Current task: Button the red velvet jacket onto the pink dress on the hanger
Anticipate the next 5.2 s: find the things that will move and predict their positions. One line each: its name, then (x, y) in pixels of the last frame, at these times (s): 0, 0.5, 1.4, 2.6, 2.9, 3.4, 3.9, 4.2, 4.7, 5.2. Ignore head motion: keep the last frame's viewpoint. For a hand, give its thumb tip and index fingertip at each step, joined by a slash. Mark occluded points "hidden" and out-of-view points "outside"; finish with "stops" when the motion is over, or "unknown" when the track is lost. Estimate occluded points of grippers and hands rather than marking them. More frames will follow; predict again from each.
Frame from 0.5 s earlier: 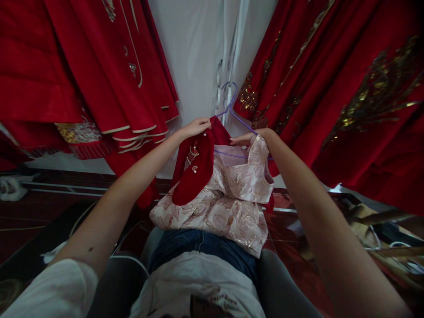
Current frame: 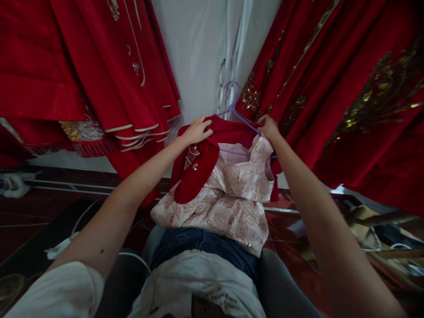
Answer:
red velvet jacket: (211, 148) (216, 148) (219, 151) (227, 150) (227, 153) stops
left hand: (210, 131)/(209, 130) (213, 133)/(213, 130) (213, 136)/(212, 132) (227, 151)/(223, 146) (227, 152)/(226, 149) (227, 154)/(226, 151) (229, 153)/(228, 150) (227, 152)/(227, 149) (227, 152)/(227, 149) (225, 154)/(226, 153)
right hand: (259, 131)/(259, 124) (295, 129)/(292, 123) (270, 142)/(273, 128) (231, 150)/(234, 144) (232, 153)/(233, 146) (231, 152)/(230, 146) (231, 150)/(230, 145) (232, 149)/(230, 144) (229, 151)/(230, 145) (225, 163)/(234, 152)

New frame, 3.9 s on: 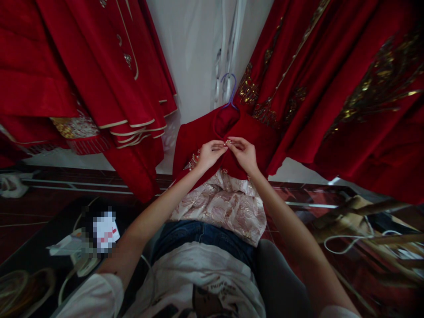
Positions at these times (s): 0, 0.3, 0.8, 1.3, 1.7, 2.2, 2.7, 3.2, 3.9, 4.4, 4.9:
red velvet jacket: (225, 148) (226, 149) (225, 149) (224, 148) (222, 146) (222, 141) (227, 141) (224, 138) (218, 141) (217, 141) (212, 140)
left hand: (227, 148)/(225, 145) (224, 147)/(225, 144) (224, 147)/(225, 143) (222, 149)/(224, 147) (202, 150)/(203, 144) (199, 150)/(197, 149) (209, 150)/(207, 147) (207, 150)/(206, 146) (201, 148)/(202, 148) (201, 149)/(201, 149) (196, 150)/(197, 146)
right hand: (229, 144)/(228, 139) (229, 144)/(228, 138) (226, 145)/(228, 139) (223, 158)/(231, 146) (231, 163)/(233, 162) (240, 144)/(239, 150) (229, 146)/(227, 149) (222, 143)/(220, 148) (213, 148)/(214, 151) (207, 154)/(209, 151) (199, 154)/(205, 150)

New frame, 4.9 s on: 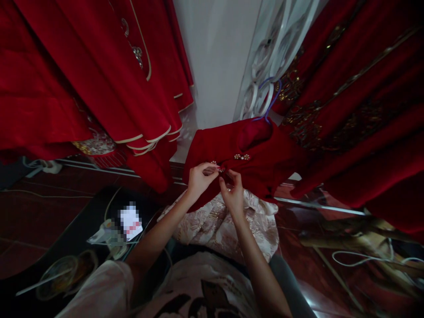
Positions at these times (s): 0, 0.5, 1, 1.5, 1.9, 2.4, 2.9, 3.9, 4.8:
left hand: (218, 172)/(219, 167) (222, 172)/(222, 171) (216, 173)/(216, 172) (218, 173)/(219, 171) (216, 167)/(215, 164) (219, 168)/(215, 166) (220, 170)/(217, 166) (211, 184)/(209, 178) (226, 198)/(226, 187)
right hand: (222, 178)/(227, 171) (226, 182)/(230, 174) (231, 186)/(230, 184) (225, 176)/(228, 169) (229, 176)/(229, 171) (227, 179)/(225, 174) (223, 170)/(221, 165) (237, 186)/(232, 181) (254, 185)/(252, 176)

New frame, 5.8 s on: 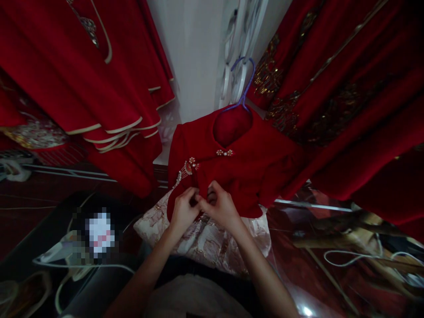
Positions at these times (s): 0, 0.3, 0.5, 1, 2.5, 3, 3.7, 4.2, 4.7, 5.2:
left hand: (199, 200)/(202, 198) (202, 197)/(202, 192) (202, 198)/(202, 192) (202, 197)/(201, 193) (203, 196)/(201, 191) (201, 196)/(201, 192) (197, 196)/(195, 192) (205, 199)/(201, 196) (204, 196)/(201, 196) (199, 170)/(199, 163)
right hand: (199, 197)/(205, 195) (207, 198)/(207, 190) (208, 197)/(206, 190) (203, 192)/(207, 189) (205, 190)/(204, 188) (206, 190)/(204, 188) (232, 179)/(231, 179) (215, 194)/(213, 192) stops

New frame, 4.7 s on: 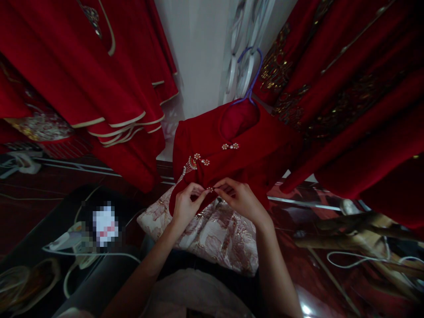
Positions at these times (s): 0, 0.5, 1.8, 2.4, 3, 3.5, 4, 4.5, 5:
red velvet jacket: (228, 161) (227, 160) (233, 163) (230, 168) (235, 132) (232, 136) (176, 188) stops
pink brocade dress: (207, 226) (207, 226) (207, 226) (207, 226) (207, 226) (207, 226) (218, 220) (217, 214) (216, 223)
left hand: (207, 192)/(204, 192) (202, 166)/(203, 158) (234, 151)/(235, 152) (215, 150)/(211, 150) (208, 101)/(216, 112) (191, 137)/(189, 130) (190, 131)/(191, 132) (177, 137)/(175, 146) (221, 159)/(218, 161)
right hand: (217, 190)/(214, 189) (219, 190)/(216, 188) (225, 194)/(221, 192) (231, 139)/(253, 131) (289, 125)/(291, 127) (291, 121)/(297, 136) (304, 138)/(294, 146) (309, 153)/(304, 155) (284, 162)/(276, 163)

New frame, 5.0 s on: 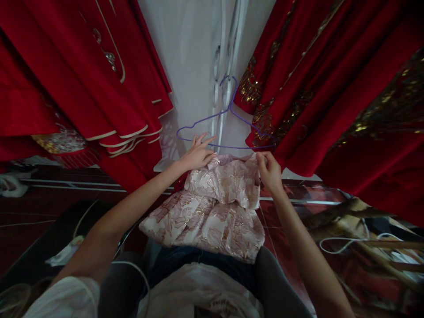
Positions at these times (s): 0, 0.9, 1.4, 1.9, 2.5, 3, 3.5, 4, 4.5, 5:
red velvet jacket: (180, 183) (180, 183) (180, 183) (180, 183) (180, 183) (181, 180) (166, 157) (193, 159) (189, 153) (186, 155)
left hand: (214, 158)/(212, 160) (212, 168)/(210, 169) (210, 152)/(211, 152) (174, 145)/(172, 146) (189, 132)/(188, 130) (187, 179)/(184, 176) (180, 118)/(180, 126) (217, 113)/(212, 119) (208, 119)/(209, 123) (207, 121)/(208, 124)
right hand: (261, 154)/(257, 157) (303, 147)/(296, 150) (263, 132)/(261, 133) (267, 131)/(266, 131) (264, 132)/(265, 133) (263, 132)/(263, 135) (265, 131)/(264, 134) (264, 128)/(267, 138) (224, 143)/(226, 147) (223, 141)/(226, 146)

